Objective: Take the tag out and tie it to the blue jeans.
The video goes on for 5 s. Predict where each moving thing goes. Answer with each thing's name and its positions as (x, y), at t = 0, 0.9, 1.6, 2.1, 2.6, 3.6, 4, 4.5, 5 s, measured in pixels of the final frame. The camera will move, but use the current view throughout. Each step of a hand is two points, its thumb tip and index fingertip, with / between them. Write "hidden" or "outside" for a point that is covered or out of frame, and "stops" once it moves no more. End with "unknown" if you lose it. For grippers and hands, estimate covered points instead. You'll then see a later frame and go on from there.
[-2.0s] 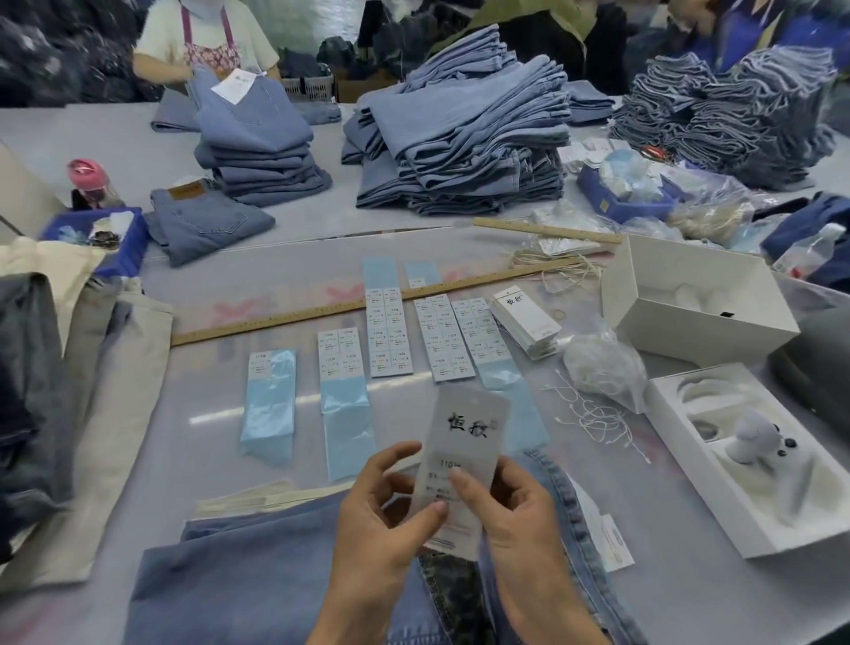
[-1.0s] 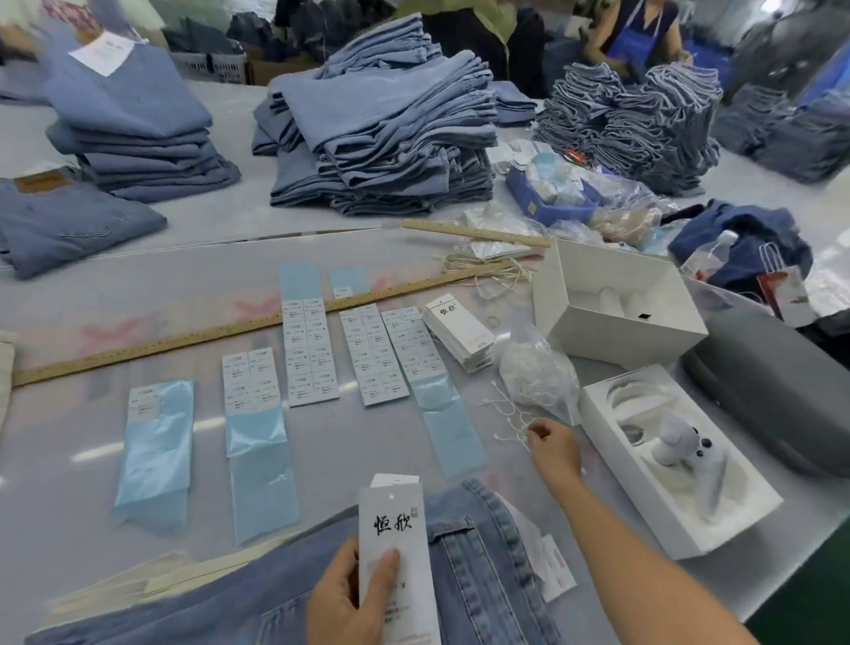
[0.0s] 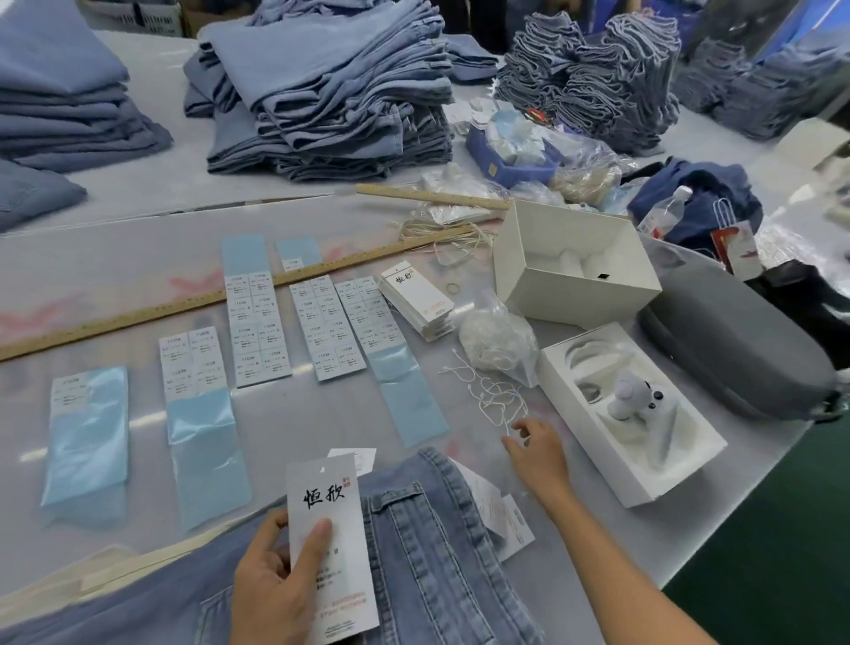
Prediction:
white paper hang tag: (332, 548) (348, 536) (337, 542) (291, 557) (298, 571) (455, 457) (517, 551) (498, 555) (484, 558)
white tag string: (509, 428) (493, 447) (408, 413) (290, 450) (277, 469) (377, 445) (451, 496) (410, 493) (374, 497)
left hand: (326, 529)/(316, 518) (322, 474)/(323, 463) (287, 457)/(298, 467) (249, 464)/(266, 458) (249, 477)/(278, 464) (316, 474)/(339, 453) (446, 498)/(460, 481) (391, 490)/(391, 500) (358, 482)/(377, 492)
right hand: (507, 439)/(512, 431) (507, 458)/(509, 460) (417, 423)/(414, 408) (300, 448)/(292, 452) (293, 464)/(286, 463) (386, 491)/(401, 419) (457, 503)/(448, 480) (426, 496)/(423, 509) (372, 503)/(367, 508)

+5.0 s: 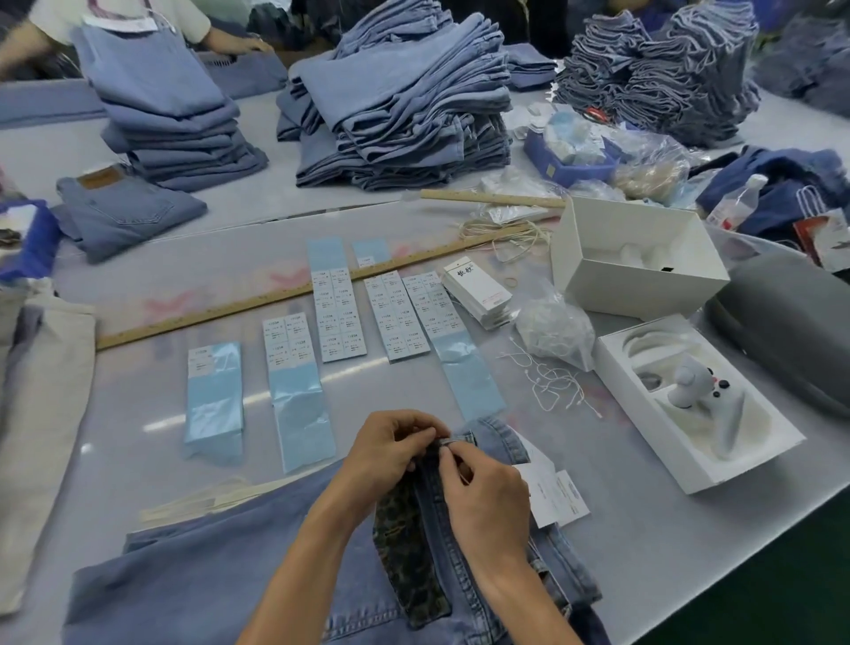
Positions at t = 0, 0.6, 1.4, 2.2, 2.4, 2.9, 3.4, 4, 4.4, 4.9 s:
white paper hang tag: (538, 489) (538, 489) (538, 489) (497, 521) (482, 519) stops
white tag string: (442, 442) (444, 434) (429, 429) (417, 409) (422, 412) (446, 412) (476, 433) (488, 454) (482, 451) (481, 448)
left hand: (429, 430)/(446, 437) (440, 433)/(451, 435) (393, 392)/(398, 401) (372, 353)/(378, 360) (381, 356)/(385, 363) (436, 379)/(436, 374) (470, 406)/(472, 397) (479, 448)/(478, 425) (483, 454)/(473, 426) (485, 451)/(466, 433)
right hand: (442, 445)/(437, 451) (454, 445)/(443, 458) (449, 528)/(442, 473) (495, 465)/(481, 454) (499, 517)/(494, 472) (468, 449)/(468, 448) (487, 450)/(485, 437) (504, 458)/(497, 443) (488, 457)/(485, 445) (485, 455)/(485, 440)

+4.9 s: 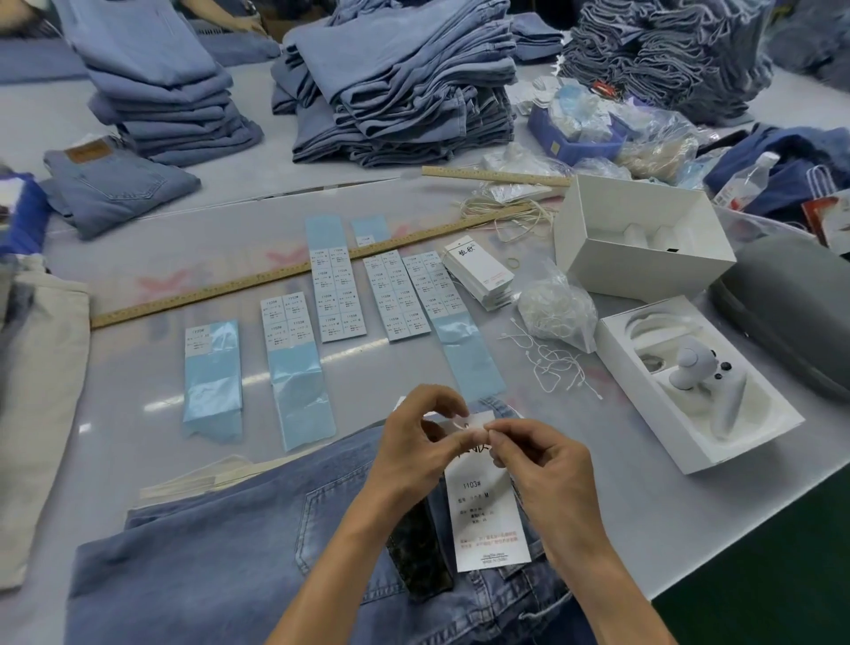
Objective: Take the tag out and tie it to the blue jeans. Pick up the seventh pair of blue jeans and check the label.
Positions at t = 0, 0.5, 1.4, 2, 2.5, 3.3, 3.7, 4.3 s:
white paper hang tag: (483, 495) (455, 495) hidden hidden hidden hidden hidden hidden
folded dark blue jeans: hidden outside outside outside outside (387, 532) (385, 523) (361, 532)
left hand: (487, 431)/(468, 413) (453, 440)/(452, 440) outside outside outside (217, 595)/(201, 555) (373, 433)/(364, 395) (329, 432)/(361, 472)
right hand: (487, 434)/(487, 419) (493, 469)/(498, 438) outside outside outside (509, 534)/(505, 496) (432, 488)/(455, 445) (435, 538)/(416, 546)

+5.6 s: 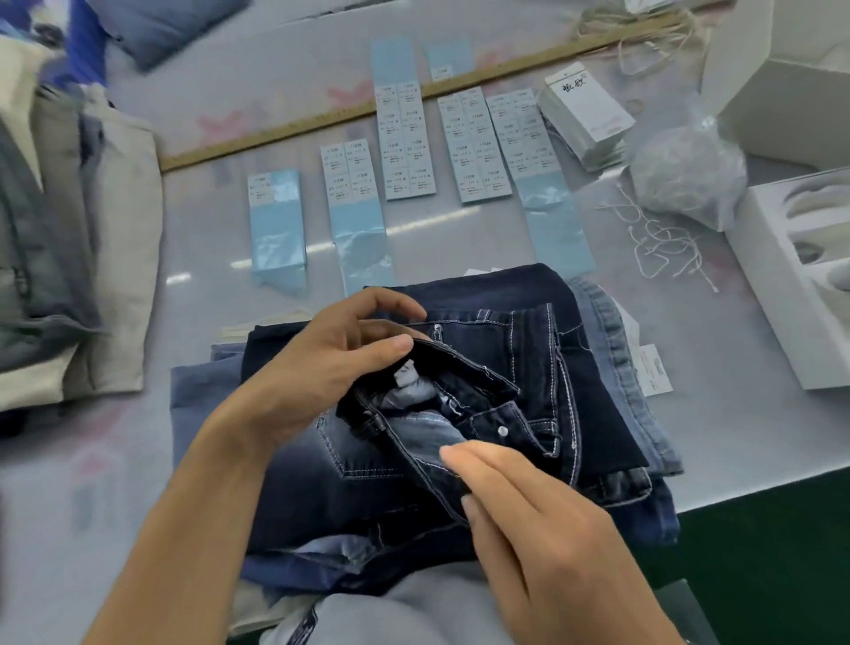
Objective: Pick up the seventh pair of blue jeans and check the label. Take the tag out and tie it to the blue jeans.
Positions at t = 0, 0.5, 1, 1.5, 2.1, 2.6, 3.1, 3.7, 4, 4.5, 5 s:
folded dark blue jeans: (425, 419) (431, 414) (445, 417) (427, 427) (443, 405) stops
left hand: (412, 343)/(419, 321) (416, 367)/(421, 312) (403, 359)/(409, 308) (419, 209)/(421, 256) (460, 268)/(477, 274) (404, 278)/(403, 299) (398, 212)/(393, 191) (403, 208)/(397, 190) (398, 211)/(398, 194) (380, 81)/(379, 62) (389, 88)/(393, 70)
right hand: (480, 485)/(447, 452) (421, 388)/(415, 360) (410, 385)/(406, 369) (434, 417)/(439, 354) (483, 425)/(456, 378) (452, 300)/(471, 311) (434, 218)/(433, 195) (447, 194)/(442, 180) (422, 116)/(415, 106) (415, 86)/(420, 89) (417, 83)/(417, 80)

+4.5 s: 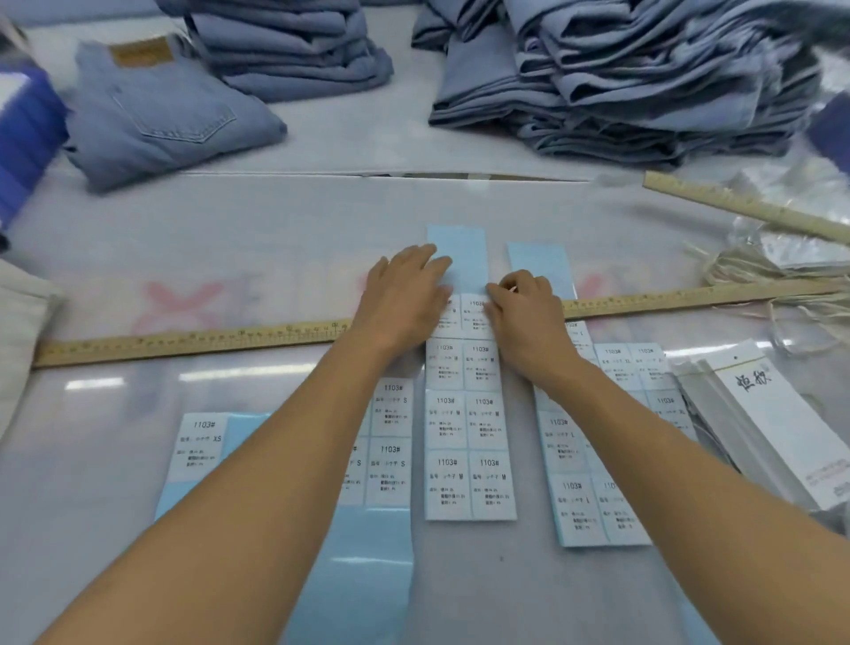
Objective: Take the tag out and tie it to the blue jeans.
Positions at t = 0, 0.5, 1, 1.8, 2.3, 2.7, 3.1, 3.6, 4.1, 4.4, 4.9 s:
small white size sticker: (477, 314) (477, 314) (477, 314) (477, 316) (475, 307) (613, 405) outside outside hidden hidden hidden
white paper hang tag: (786, 426) (786, 426) (786, 426) (786, 426) (786, 426) (786, 426) (786, 426) (770, 392) (803, 406) (837, 379) outside
left hand: (443, 285)/(444, 257) (455, 299)/(462, 270) (454, 300)/(459, 269) (451, 305)/(453, 277) (442, 300)/(445, 266) (427, 299)/(454, 269) (720, 438)/(743, 435) outside/(844, 482) outside outside outside
right hand: (493, 301)/(494, 300) (499, 302)/(496, 293) (496, 301)/(494, 294) (494, 302)/(494, 302) (496, 301)/(491, 302) (663, 421)/(666, 410) outside outside unknown

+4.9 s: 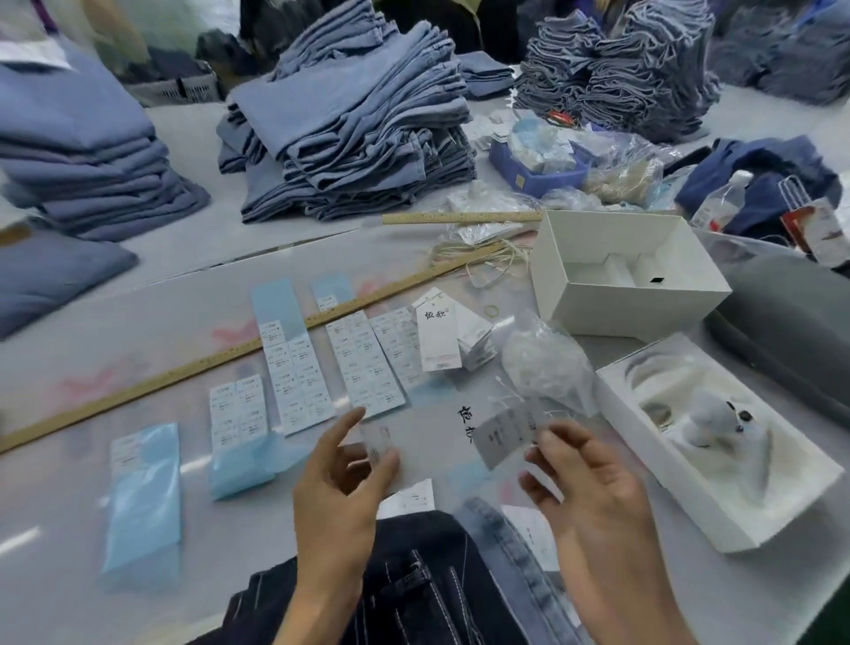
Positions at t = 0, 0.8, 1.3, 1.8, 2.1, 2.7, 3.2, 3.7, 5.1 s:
small white size sticker: (507, 432) (391, 529) (421, 530) (388, 535) (385, 536) (380, 554) (360, 550) (386, 627) (382, 578)
white paper hang tag: (425, 436) (392, 506) (382, 500) (398, 517) (395, 520) (390, 544) (366, 527) (389, 600) (381, 569)
left hand: (397, 457)/(372, 419) (342, 573)/(326, 532) (330, 558)/(319, 527) (347, 580)/(336, 536) (347, 590)/(334, 538) (344, 593)/(329, 525) (365, 581)/(343, 554) (363, 588)/(375, 599) (370, 552)/(361, 506)
right hand: (543, 444)/(537, 432) (403, 514)/(406, 523) (443, 519)/(442, 521) (418, 518)/(417, 522) (412, 513)/(413, 523) (398, 527)/(403, 537) (382, 541)/(399, 485) (380, 560)/(379, 546) (522, 433)/(517, 417)

